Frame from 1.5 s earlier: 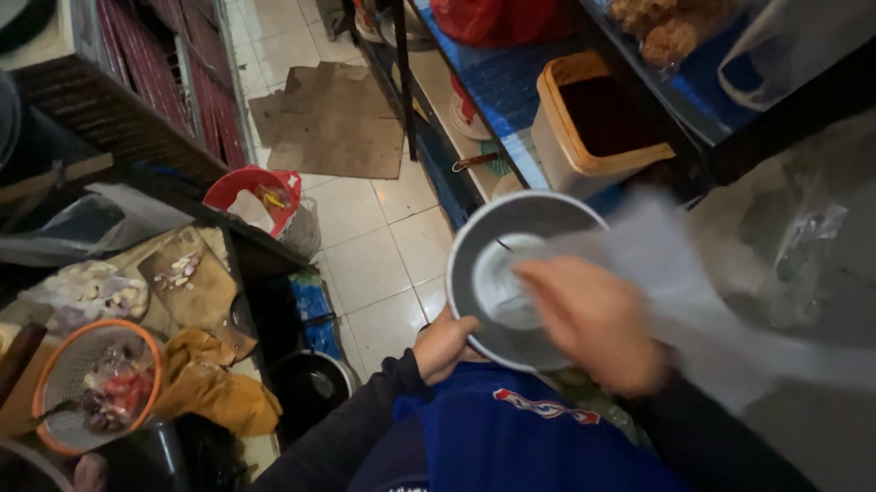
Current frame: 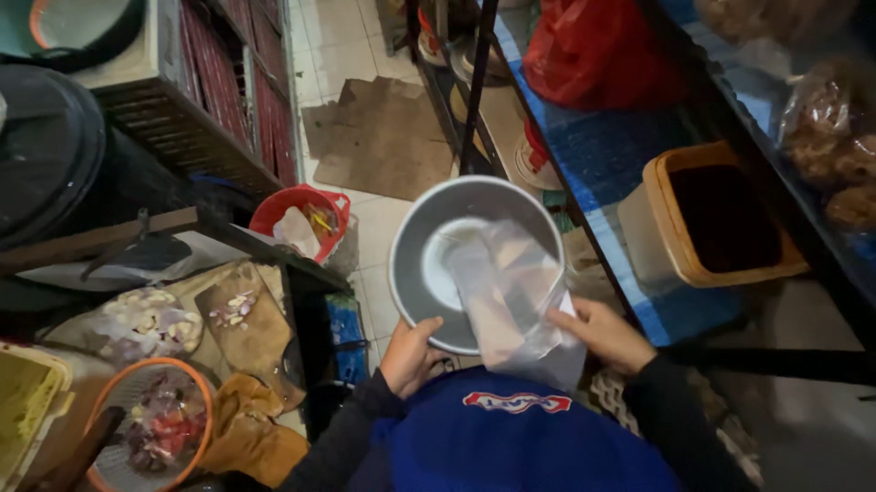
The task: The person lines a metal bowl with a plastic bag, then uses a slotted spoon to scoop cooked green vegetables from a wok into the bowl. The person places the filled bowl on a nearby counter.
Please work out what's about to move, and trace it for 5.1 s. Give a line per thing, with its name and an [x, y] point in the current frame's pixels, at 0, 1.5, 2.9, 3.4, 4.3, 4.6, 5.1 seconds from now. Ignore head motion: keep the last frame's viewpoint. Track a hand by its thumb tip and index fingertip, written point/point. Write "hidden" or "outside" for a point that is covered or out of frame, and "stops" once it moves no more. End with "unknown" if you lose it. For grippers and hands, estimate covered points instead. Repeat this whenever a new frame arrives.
metal bowl: [476, 265] [573, 144] [601, 110] stops
translucent white plastic bag: [517, 301] [550, 118] outside outside [483, 68] [444, 88] [474, 35]
left hand: [436, 319]/[435, 296] [524, 182]/[520, 164] outside outside [408, 90]/[404, 87] [418, 87]/[414, 22] [419, 54]/[423, 43]
right hand: [556, 309]/[551, 300] [593, 123]/[591, 108] outside outside [563, 17]/[555, 23] [485, 26]/[479, 42] [515, 48]/outside

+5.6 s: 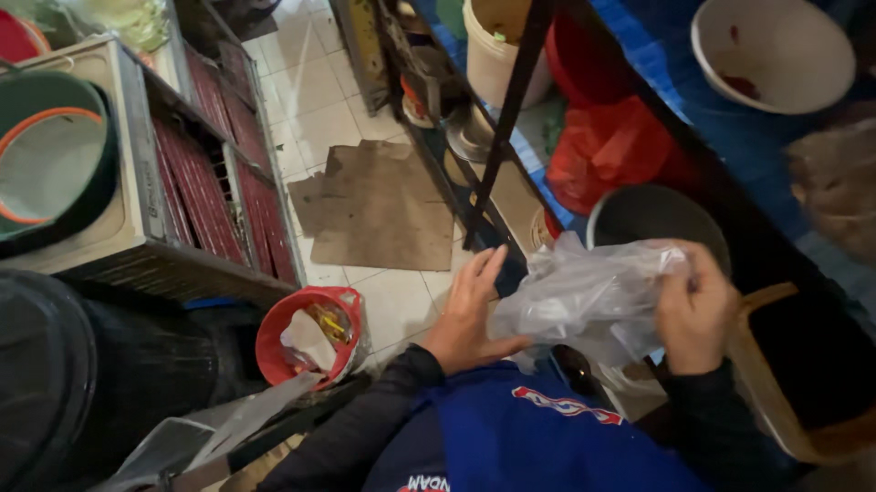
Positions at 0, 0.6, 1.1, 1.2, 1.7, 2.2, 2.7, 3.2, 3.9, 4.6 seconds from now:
translucent white plastic bag: [589, 294] [514, 258] [413, 178] [412, 187] [353, 181] [285, 88] outside outside outside outside
left hand: [520, 338]/[500, 263] [427, 247]/[432, 218] [306, 191]/[319, 174] [311, 198]/[329, 187] [300, 233]/[303, 209] [262, 193]/[273, 186] [299, 183]/[308, 183] [255, 108]/[266, 112] [238, 37]/[247, 41] outside/[224, 0]
right hand: [674, 261]/[652, 247] [599, 263]/[609, 222] [490, 225]/[468, 193] [478, 210]/[458, 180] [391, 118]/[385, 111] [312, 13]/[301, 7] outside outside outside outside

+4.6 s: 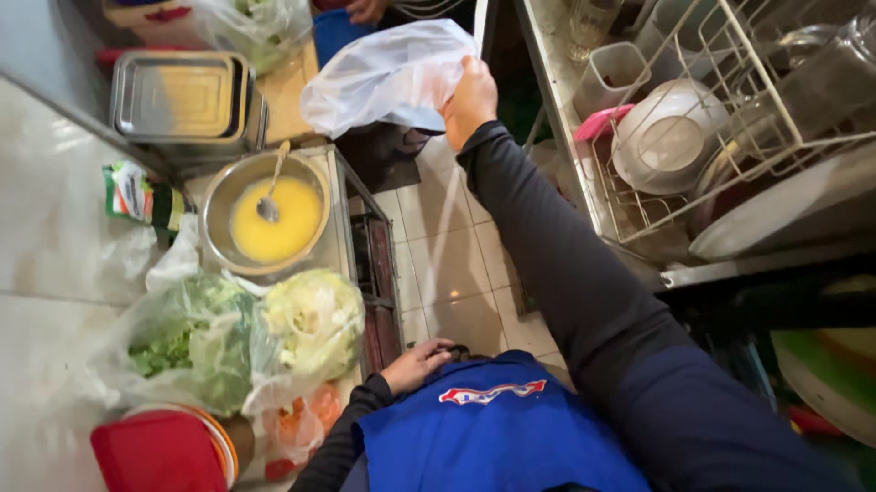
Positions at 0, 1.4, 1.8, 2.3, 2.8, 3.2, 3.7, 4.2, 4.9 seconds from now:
translucent white plastic bag: [387, 78] outside hidden hidden hidden hidden hidden hidden hidden
left hand: [447, 356]/[453, 347] [521, 388]/[525, 378] outside outside outside outside outside outside outside
right hand: [471, 55]/[459, 60] [531, 365]/[531, 333] outside outside outside outside unknown

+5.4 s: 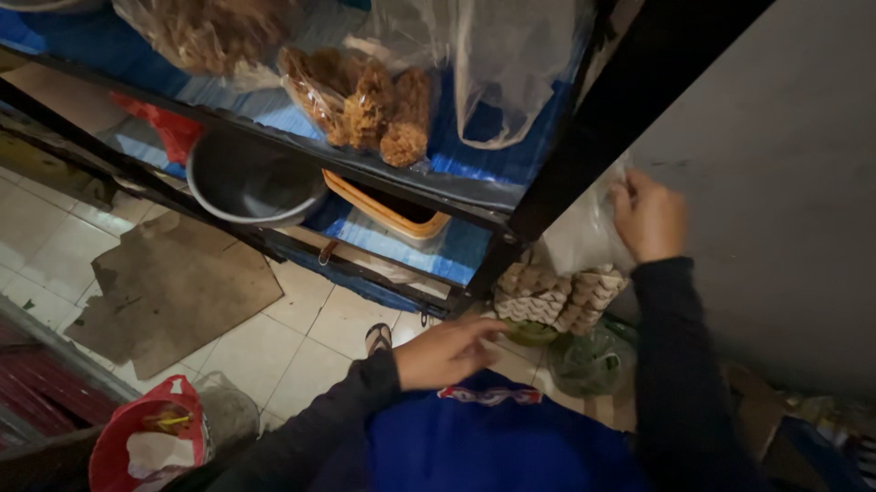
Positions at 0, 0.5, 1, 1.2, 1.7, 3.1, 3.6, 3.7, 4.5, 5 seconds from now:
metal bowl: [256, 178] [256, 178] [256, 178] [256, 178] [256, 178] [289, 176] [259, 215] [242, 241] [202, 332] [196, 385]
clear plastic bag with handles: [500, 61] [511, 46] [321, 39] [279, 97] [175, 180] [327, 163] [307, 197] [294, 215] [266, 287] [250, 314]
left hand: [492, 359]/[506, 325] [481, 114]/[471, 39] [113, 76]/[93, 42] [62, 210]/[50, 181] [119, 280]/[163, 259] [207, 149]/[223, 154] [155, 189]/[179, 183] [127, 213]/[159, 206] [135, 390]/[105, 370] [181, 477]/[131, 473]
right hand: [604, 195]/[610, 192] [658, 214]/[646, 206] [412, 318]/[408, 242] [314, 269]/[320, 191] [162, 169]/[141, 144] [304, 63]/[291, 72] [287, 129]/[304, 132] [271, 152]/[295, 150] [202, 211]/[247, 234] [211, 260]/[210, 251]

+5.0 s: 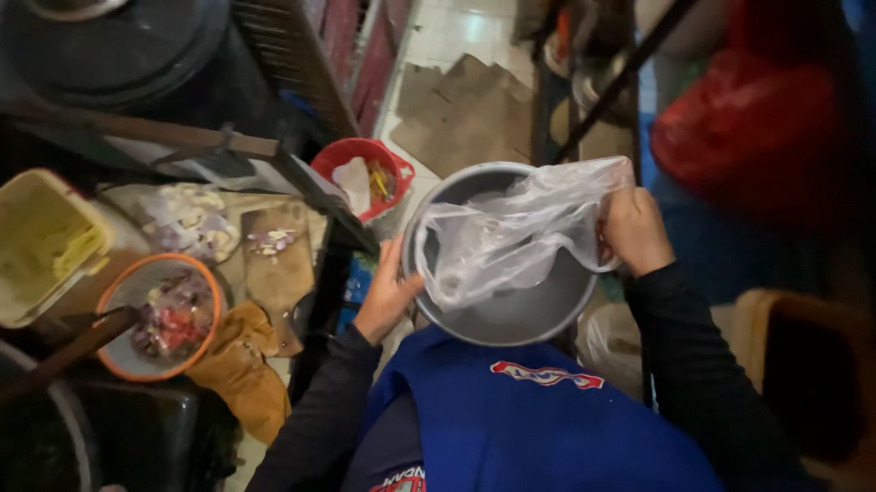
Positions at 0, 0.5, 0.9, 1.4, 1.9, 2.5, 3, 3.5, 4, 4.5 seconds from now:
metal bowl: [501, 254] [457, 219] [527, 166] [563, 149] [490, 219] [499, 187] [506, 165] [448, 150] [418, 107] [395, 94]
clear plastic bag with handles: [517, 230] outside [580, 57] [491, 83] [584, 49] [523, 159] [452, 132] [447, 166] [430, 139] [429, 102]
left hand: [425, 275]/[413, 230] [396, 240]/[383, 193] [467, 162]/[464, 109] [491, 170]/[482, 139] [428, 230]/[427, 176] [437, 204]/[430, 171] [430, 209]/[420, 184] [413, 188]/[392, 160] [384, 151]/[353, 113] [377, 155]/[331, 113]
right hand: [608, 212]/[616, 208] [596, 13]/outside [520, 218]/[518, 171] [549, 139]/[577, 105] [673, 10]/[679, 27] [616, 38]/[593, 53] [516, 189]/[531, 120] [490, 86]/[485, 104] [461, 23]/[465, 41] outside

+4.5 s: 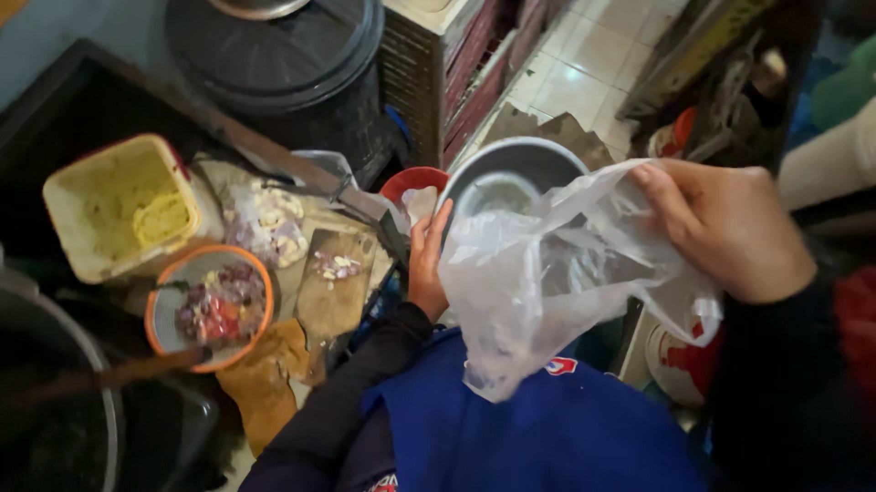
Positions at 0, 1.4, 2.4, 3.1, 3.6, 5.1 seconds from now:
metal bowl: [516, 212] [528, 268] [442, 347] [430, 350] [420, 357] [417, 345]
clear plastic bag with handles: [561, 267] [538, 261] [424, 341] [426, 315] [419, 327] [422, 334]
left hand: [474, 256]/[445, 204] [504, 263]/[499, 214] [283, 370]/[283, 353] [342, 309]/[354, 295] [358, 383]/[343, 339] [385, 409]/[372, 368]
right hand: [641, 171]/[634, 170] [549, 199]/[564, 200] [429, 264]/[448, 246] [480, 256]/[471, 262] [495, 285]/[475, 284] [519, 320]/[517, 318]

